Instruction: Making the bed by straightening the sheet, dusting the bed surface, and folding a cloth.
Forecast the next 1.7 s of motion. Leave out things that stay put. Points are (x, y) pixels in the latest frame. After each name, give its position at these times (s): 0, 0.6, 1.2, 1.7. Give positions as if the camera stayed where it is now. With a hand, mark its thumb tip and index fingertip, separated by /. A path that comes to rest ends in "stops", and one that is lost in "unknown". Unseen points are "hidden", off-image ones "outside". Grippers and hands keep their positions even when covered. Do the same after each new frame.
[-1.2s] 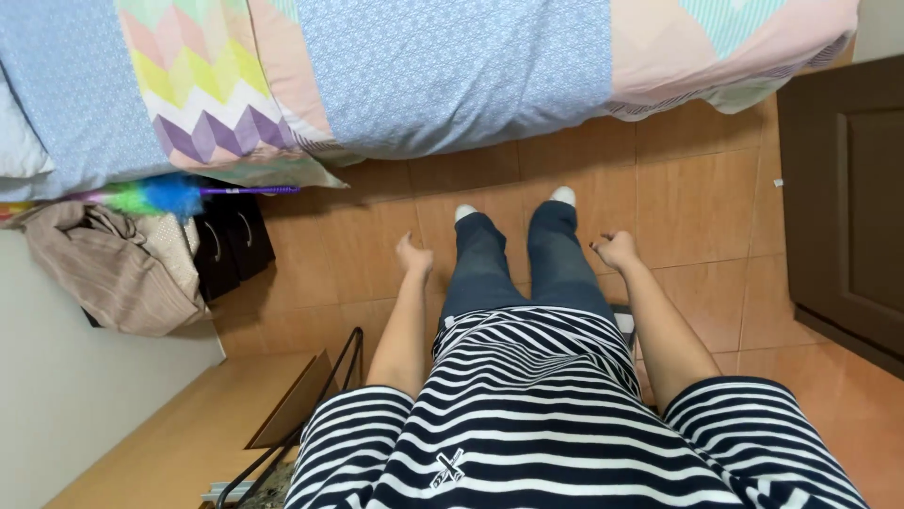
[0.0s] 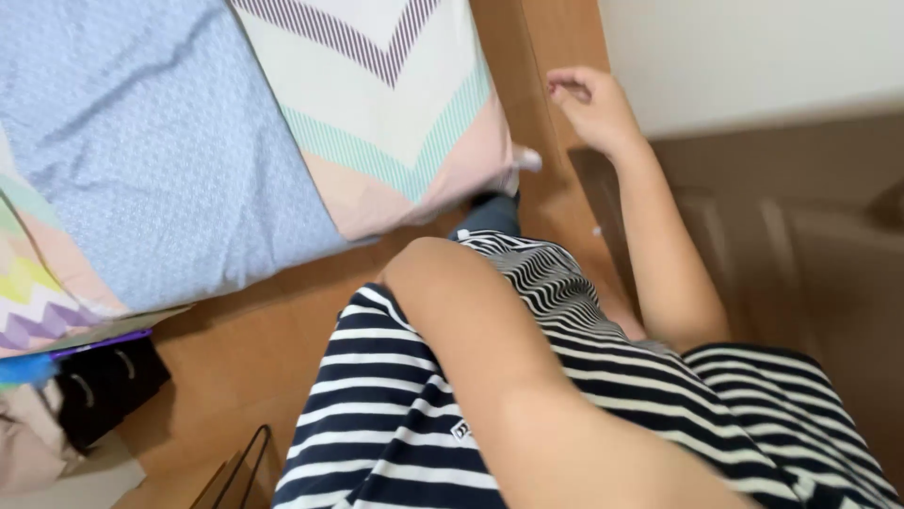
left hand: (736, 393)/(806, 368) outside outside outside
right hand: (555, 88)/(550, 77) outside outside outside

